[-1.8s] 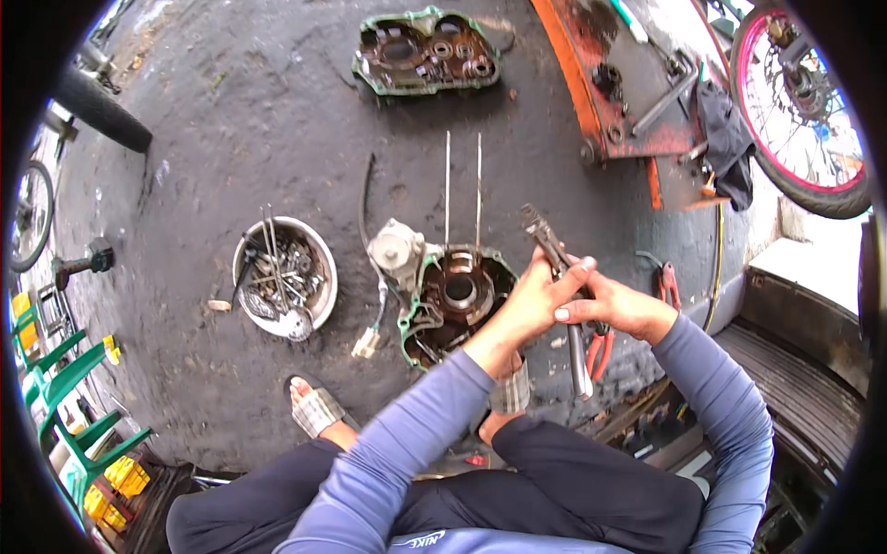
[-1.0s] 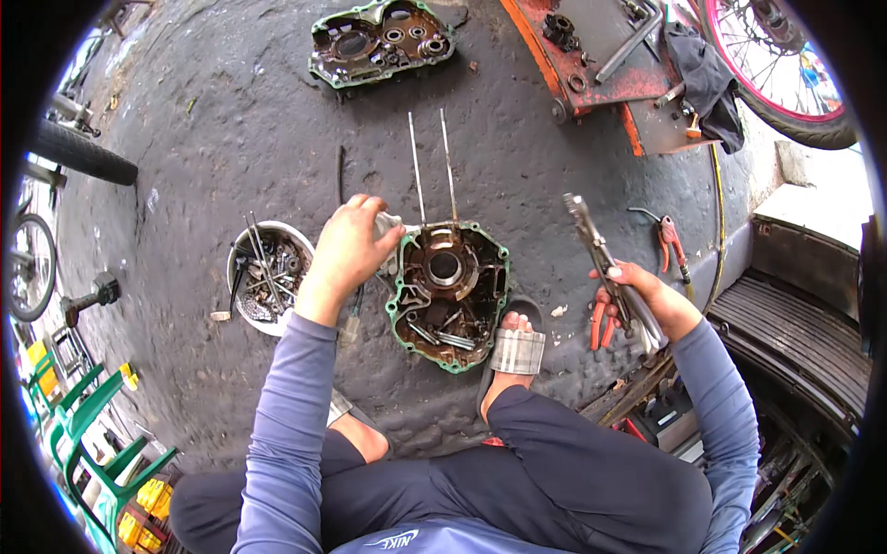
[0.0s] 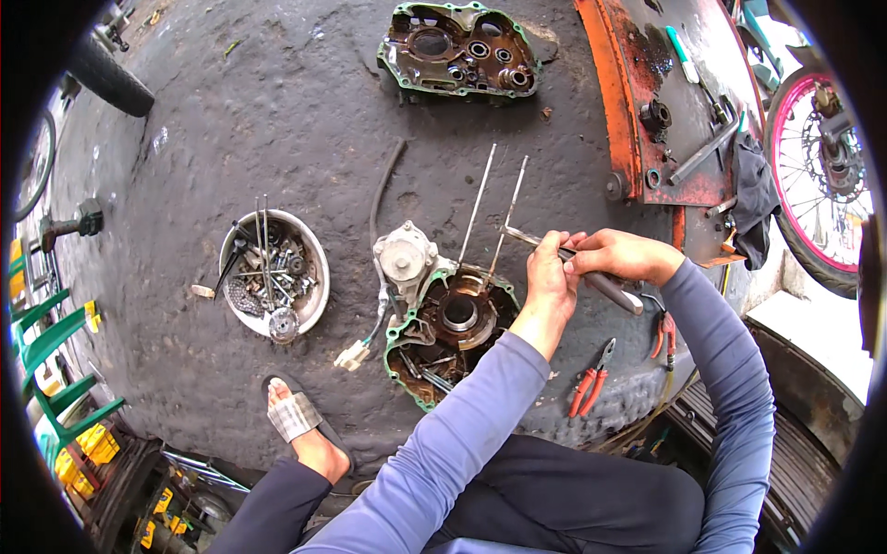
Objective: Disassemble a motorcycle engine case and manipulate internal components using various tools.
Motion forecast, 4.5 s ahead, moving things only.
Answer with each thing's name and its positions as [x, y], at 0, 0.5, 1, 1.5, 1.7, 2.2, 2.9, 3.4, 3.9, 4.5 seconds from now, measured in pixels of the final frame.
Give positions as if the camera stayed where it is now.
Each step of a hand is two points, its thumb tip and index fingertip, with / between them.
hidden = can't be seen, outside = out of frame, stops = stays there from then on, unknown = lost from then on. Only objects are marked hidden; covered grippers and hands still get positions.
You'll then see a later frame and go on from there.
metal locking pliers: [568, 259] [570, 270] [561, 252] [554, 254] [552, 252] [554, 244] [558, 250] [562, 249] [567, 256] [569, 255]
left hand: [557, 231]/[566, 232] [546, 225]/[553, 238] [532, 213]/[551, 234] [562, 226]/[564, 241] [562, 232]/[562, 239] [565, 221]/[565, 226] [549, 218]/[567, 236] [590, 235]/[598, 244] [585, 239]/[590, 252] [581, 233]/[592, 249]
right hand: [568, 262]/[578, 281] [588, 301]/[577, 252] [595, 286]/[586, 246] [591, 290]/[590, 265] [592, 289]/[598, 286] [603, 278]/[598, 269] [600, 280]/[588, 255] [606, 288]/[616, 277] [637, 271]/[635, 302] [634, 279]/[648, 283]

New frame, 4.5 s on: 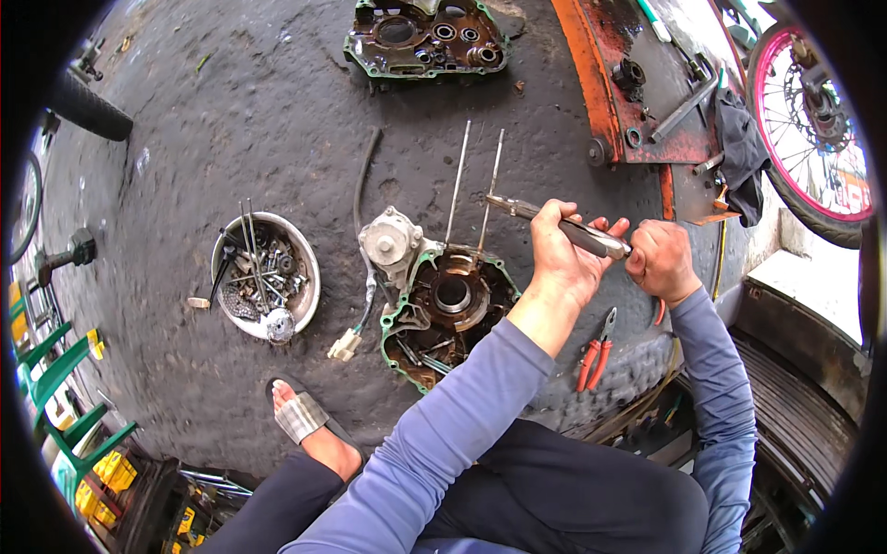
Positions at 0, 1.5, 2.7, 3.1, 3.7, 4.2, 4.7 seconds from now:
metal locking pliers: [560, 224] [553, 216] [538, 212] [543, 214] [543, 212] [536, 204] [519, 200]
left hand: [569, 201]/[583, 217] [576, 196]/[590, 208] [578, 199]/[594, 204] [573, 195]/[589, 202] [570, 192]/[589, 196] [488, 217]/[472, 202] [425, 222]/[412, 231]
right hand: [629, 243]/[643, 247] [599, 246]/[598, 219] [577, 249]/[591, 245] [581, 223]/[601, 224] [580, 208]/[599, 213] [568, 218]/[576, 219] [557, 217]/[559, 216]

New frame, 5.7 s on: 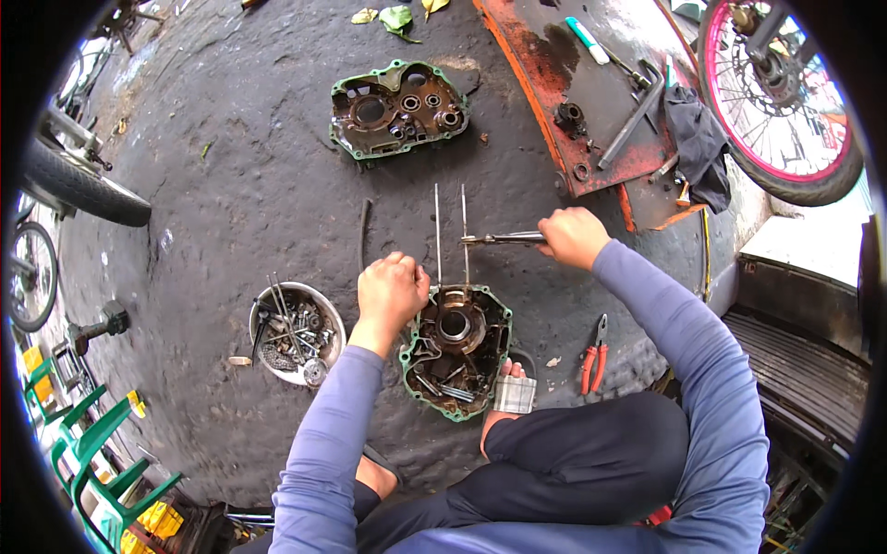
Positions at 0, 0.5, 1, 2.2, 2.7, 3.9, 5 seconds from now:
metal locking pliers: [524, 237] [531, 244] [539, 314] [535, 324] [530, 332] [532, 321] [539, 322]
crankcase half with starter motor and long studs: [450, 341] [452, 339] [428, 346] stops
left hand: [420, 270]/[409, 274] [416, 291]/[415, 270] [426, 289]/[435, 276] [584, 396]/[589, 380] [588, 398]/[585, 389] [589, 390]/[590, 377] [607, 382]/[578, 375]
right hand: [544, 248]/[556, 239] [546, 262]/[563, 249] [539, 342]/[567, 347] [562, 338]/[548, 352] [555, 331]/[542, 365] [549, 326]/[534, 356] [559, 330]/[583, 358]

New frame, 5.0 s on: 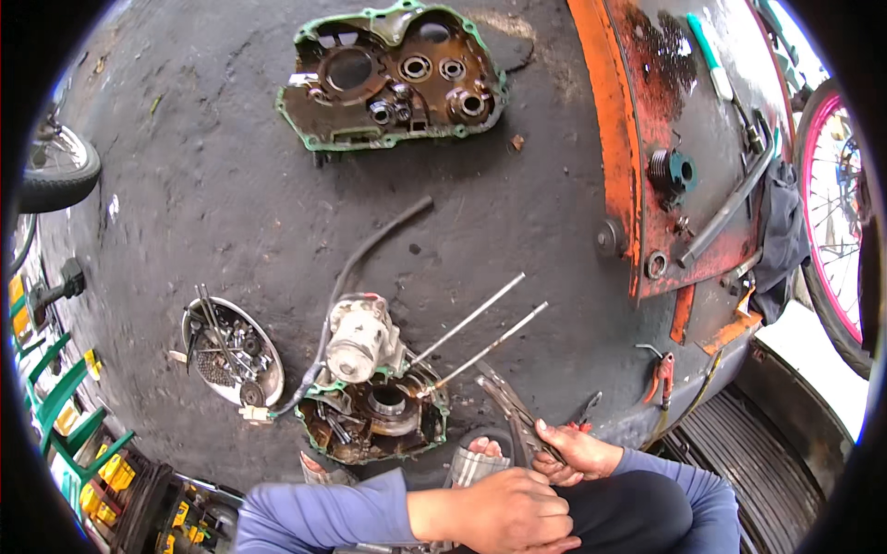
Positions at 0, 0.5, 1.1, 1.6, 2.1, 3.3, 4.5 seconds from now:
metal locking pliers: [520, 420] [543, 416] [543, 447] [522, 445] [544, 406] [545, 417] [550, 399]
left hand: [567, 542]/[537, 530] [519, 479]/[493, 423] [562, 455]/[566, 435] [528, 381]/[513, 379] [524, 355]/[511, 336] [527, 351]/[519, 338] [582, 427]/[581, 406]
right hand: [541, 418]/[558, 458] [554, 424]/[568, 455] [605, 485]/[590, 485] [507, 482]/[538, 413] [552, 440]/[551, 427] [552, 453]/[554, 438] [558, 463]/[552, 437]

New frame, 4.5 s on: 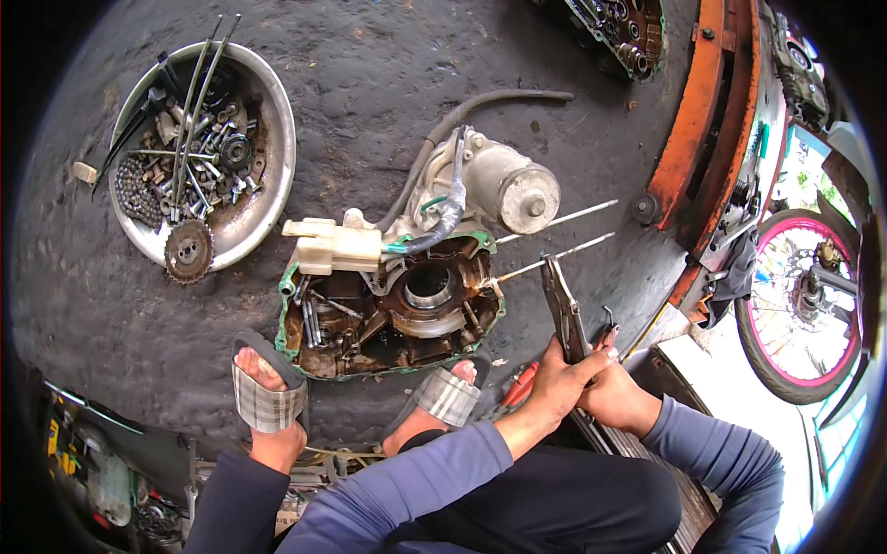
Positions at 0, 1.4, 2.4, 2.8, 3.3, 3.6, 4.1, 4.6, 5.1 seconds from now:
left hand: [611, 352]/[591, 337] [609, 345]/[598, 350] [607, 347]/[592, 361] [608, 347]/[595, 358] [604, 348]/[592, 351] [605, 355]/[594, 349] [600, 357]/[588, 352] [595, 359]/[580, 351] [603, 355]/[582, 348]
right hand: [567, 391]/[559, 365] [593, 389]/[581, 414] [577, 411]/[574, 423] [575, 413]/[576, 423] [586, 412]/[567, 384] [569, 397]/[559, 365] [585, 406]/[566, 410] [573, 411]/[564, 420] [568, 409]/[565, 417]

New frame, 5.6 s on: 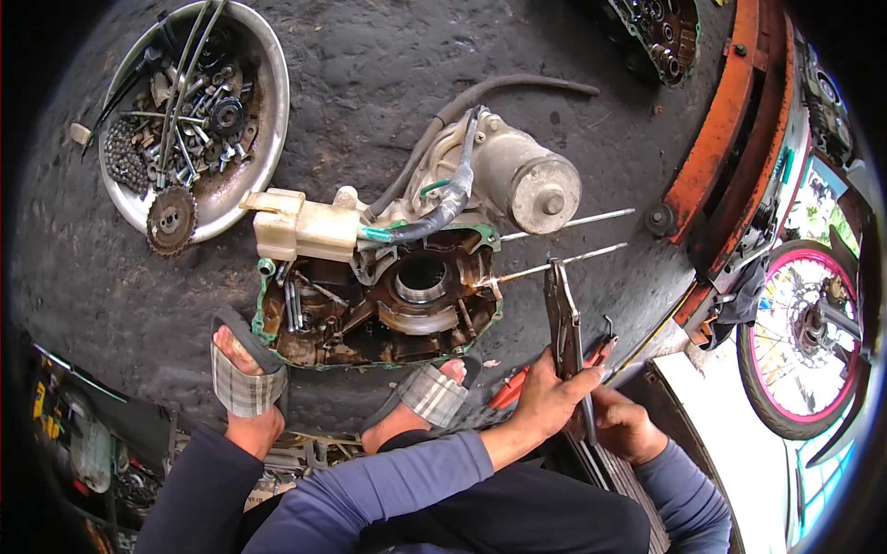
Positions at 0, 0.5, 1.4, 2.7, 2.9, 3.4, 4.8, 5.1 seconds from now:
metal locking pliers: [568, 337] [567, 330] [558, 317] [543, 299] [544, 313] [533, 314] [520, 296] [516, 296]
crankcase half with starter motor and long studs: [394, 288] [394, 288] [394, 288] [394, 288] [394, 288] [410, 291] stops
left hand: [598, 365]/[585, 363] [595, 372]/[586, 364] [593, 349]/[578, 350] [570, 326]/[553, 333] [574, 378]/[551, 368] [504, 189]/[501, 168] [515, 191]/[511, 168] [516, 188]/[511, 167]
right hand: [595, 414]/[563, 393] [560, 404]/[553, 375] [548, 394]/[544, 374] [537, 356]/[542, 347] [538, 358]/[546, 359] [532, 348]/[535, 353] [514, 319]/[522, 322] [513, 318]/[519, 322]

